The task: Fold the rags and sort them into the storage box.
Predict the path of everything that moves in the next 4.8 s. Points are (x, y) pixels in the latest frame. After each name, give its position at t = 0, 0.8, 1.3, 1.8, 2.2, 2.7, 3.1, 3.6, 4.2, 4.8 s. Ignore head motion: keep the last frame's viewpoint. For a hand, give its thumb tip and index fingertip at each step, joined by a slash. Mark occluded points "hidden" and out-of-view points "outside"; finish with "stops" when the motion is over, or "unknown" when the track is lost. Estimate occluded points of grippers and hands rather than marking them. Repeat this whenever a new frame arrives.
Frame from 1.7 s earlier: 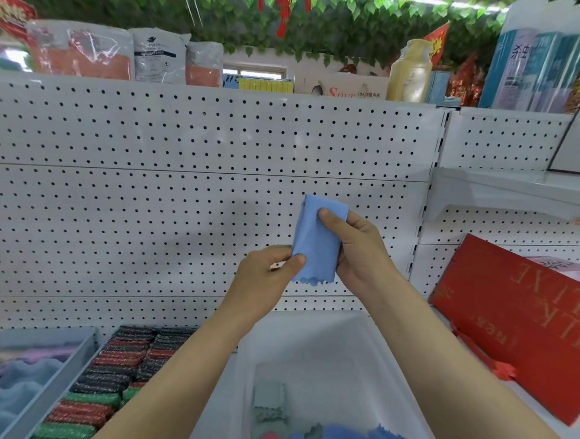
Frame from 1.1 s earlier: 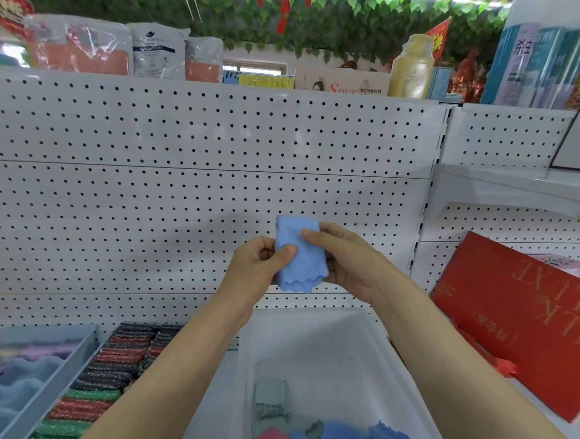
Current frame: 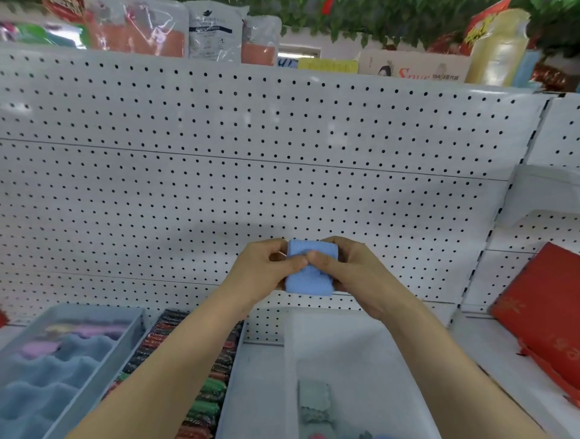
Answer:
blue rag: (311, 268) (67, 291) (72, 336) (77, 348) stops
bright pink rag: (316, 436) (316, 436) (316, 436) (316, 436) (316, 436) (316, 436) outside outside (371, 319) (366, 286)
left hand: (305, 256)/(304, 254) (59, 287)/(68, 272) (11, 352)/(22, 339) (11, 351)/(19, 335) (11, 353)/(21, 339) (289, 388)/(295, 355) (323, 423)/(326, 397) (398, 401)/(387, 341) (335, 240)/(339, 238) (324, 205)/(333, 204)
right hand: (309, 254)/(309, 254) (68, 291)/(82, 285) (74, 347)/(83, 331) (76, 350)/(84, 345) (76, 323)/(89, 310) (315, 366)/(320, 354) outside (387, 386)/(379, 350) (393, 251)/(393, 242) (398, 214)/(393, 204)

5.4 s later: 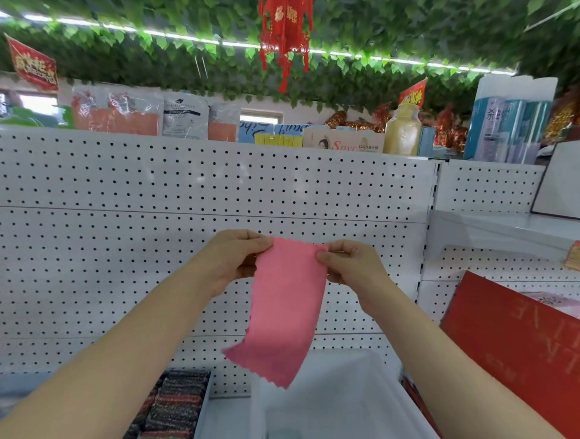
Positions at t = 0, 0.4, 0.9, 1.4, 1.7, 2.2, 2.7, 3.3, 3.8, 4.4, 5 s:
bright pink rag: (284, 310) (296, 310) (300, 311) (301, 320) (294, 302) (293, 321) (309, 321) (310, 298) (286, 296) (227, 292) (54, 306)
left hand: (274, 243)/(274, 249) (282, 240)/(280, 240) (298, 240)/(281, 227) (299, 256)/(300, 250) (289, 243)/(291, 242) (294, 260)/(295, 257) (279, 291)/(283, 281) (309, 287)/(301, 291) (281, 286)/(266, 278) (221, 293)/(221, 284) (51, 304)/(61, 294)
right hand: (319, 257)/(318, 254) (304, 247)/(310, 240) (296, 260)/(307, 250) (300, 289)/(310, 270) (289, 406)/(287, 395) (291, 324)/(284, 319) (302, 286)/(289, 282) (308, 259)/(301, 265) (294, 301)/(298, 265) (233, 289)/(232, 283) (63, 299)/(73, 295)

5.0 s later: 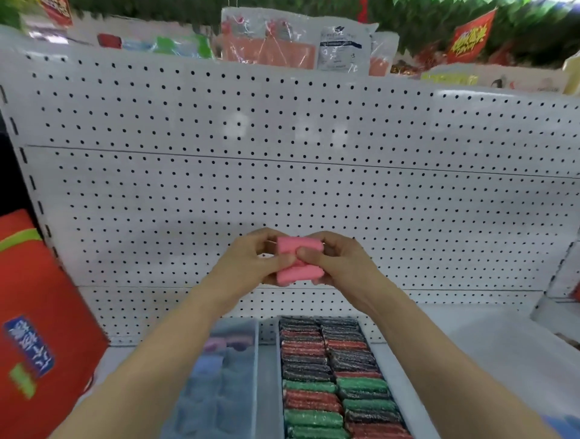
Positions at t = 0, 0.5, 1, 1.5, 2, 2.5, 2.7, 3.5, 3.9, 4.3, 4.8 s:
bright pink rag: (300, 260) (207, 298) (223, 343) (232, 361) stops
blue rag: outside outside outside outside outside outside outside (576, 363) outside outside outside
left hand: (293, 258)/(292, 247) (202, 297)/(205, 284) (156, 372)/(157, 361) (152, 372)/(156, 359) (169, 349)/(156, 334) (486, 380)/(466, 354) (458, 385)/(459, 364) (541, 337)/(496, 302) (499, 255)/(492, 259) (506, 237)/(508, 233) (562, 237)/(564, 234)
right hand: (301, 253)/(300, 249) (216, 281)/(215, 288) (219, 350)/(225, 338) (238, 360)/(237, 357) (250, 335)/(249, 319) (521, 382)/(512, 365) (552, 434)/(528, 409) (506, 330)/(489, 315) (536, 259)/(521, 248) (552, 235)/(552, 233) (565, 235)/(542, 231)

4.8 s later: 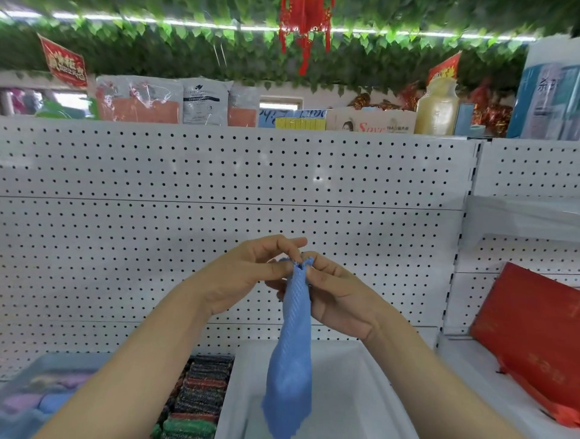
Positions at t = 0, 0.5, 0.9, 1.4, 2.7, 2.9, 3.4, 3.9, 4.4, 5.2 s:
blue rag: (292, 353) (296, 313) (288, 315) (280, 319) (307, 291) (305, 296) (291, 304) (283, 300) (257, 305) (118, 299)
left hand: (298, 269)/(298, 266) (296, 265)/(291, 260) (280, 257)/(285, 254) (266, 260)/(271, 256) (283, 294)/(292, 296) (297, 293)/(283, 280) (277, 294)/(274, 292) (275, 300)/(277, 280) (254, 297)/(255, 289) (113, 287)/(114, 289)
right hand: (298, 267)/(287, 263) (299, 274)/(292, 260) (294, 358)/(283, 338) (275, 333)/(271, 325) (306, 261)/(298, 260) (302, 265)/(295, 267) (297, 281)/(290, 283) (289, 311)/(286, 283) (264, 290)/(264, 293) (138, 291)/(131, 287)

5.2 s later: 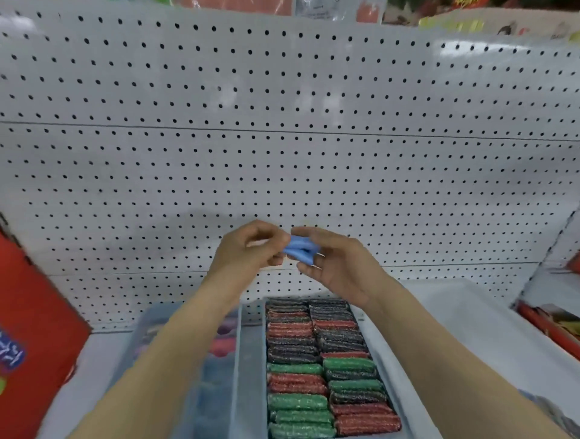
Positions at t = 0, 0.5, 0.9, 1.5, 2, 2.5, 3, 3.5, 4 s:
blue rag: (300, 249) (163, 339) (138, 378) (132, 380) (155, 383) stops
blue rag: hidden hidden hidden hidden hidden outside (519, 369) (509, 355) (504, 330)
left hand: (285, 236)/(286, 238) (132, 348)/(127, 340) (120, 375)/(129, 362) (122, 376)/(129, 363) (366, 330)/(349, 314) (417, 363)/(405, 344) (509, 320)/(485, 311) (482, 311)/(467, 294) (500, 298)/(495, 275)
right hand: (310, 239)/(295, 235) (162, 349)/(165, 339) (146, 377)/(143, 366) (133, 381)/(138, 370) (363, 306)/(358, 296) (511, 422)/(497, 411) (526, 335)/(511, 325) (510, 334)/(503, 327) (531, 300)/(507, 278)

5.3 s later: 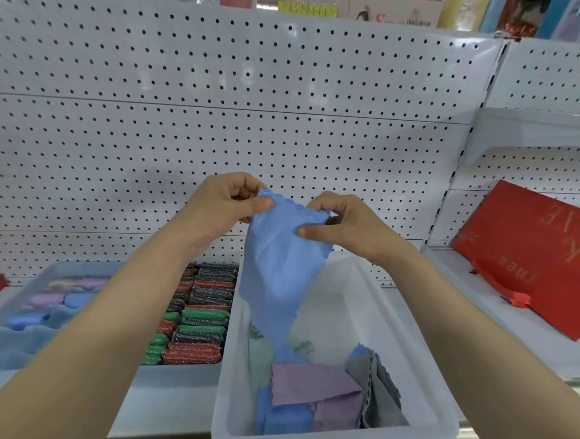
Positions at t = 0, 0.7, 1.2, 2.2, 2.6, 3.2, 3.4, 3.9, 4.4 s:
blue rag: (279, 262) (272, 244) (289, 263) (272, 234) (280, 243) (301, 250) (298, 232) (295, 235) (286, 236)
left hand: (269, 202)/(267, 198) (250, 180)/(251, 180) (284, 174)/(279, 169) (277, 169)/(276, 156) (282, 179)/(281, 167) (263, 210)/(270, 204) (259, 185)/(259, 206) (290, 223)/(284, 215) (280, 223)/(275, 224)
right hand: (299, 232)/(303, 225) (313, 203)/(313, 201) (290, 174)/(275, 174) (283, 288)/(282, 282) (278, 261)/(270, 253) (280, 220)/(270, 205) (291, 195)/(297, 208) (292, 189)/(288, 203) (288, 202)/(284, 208)

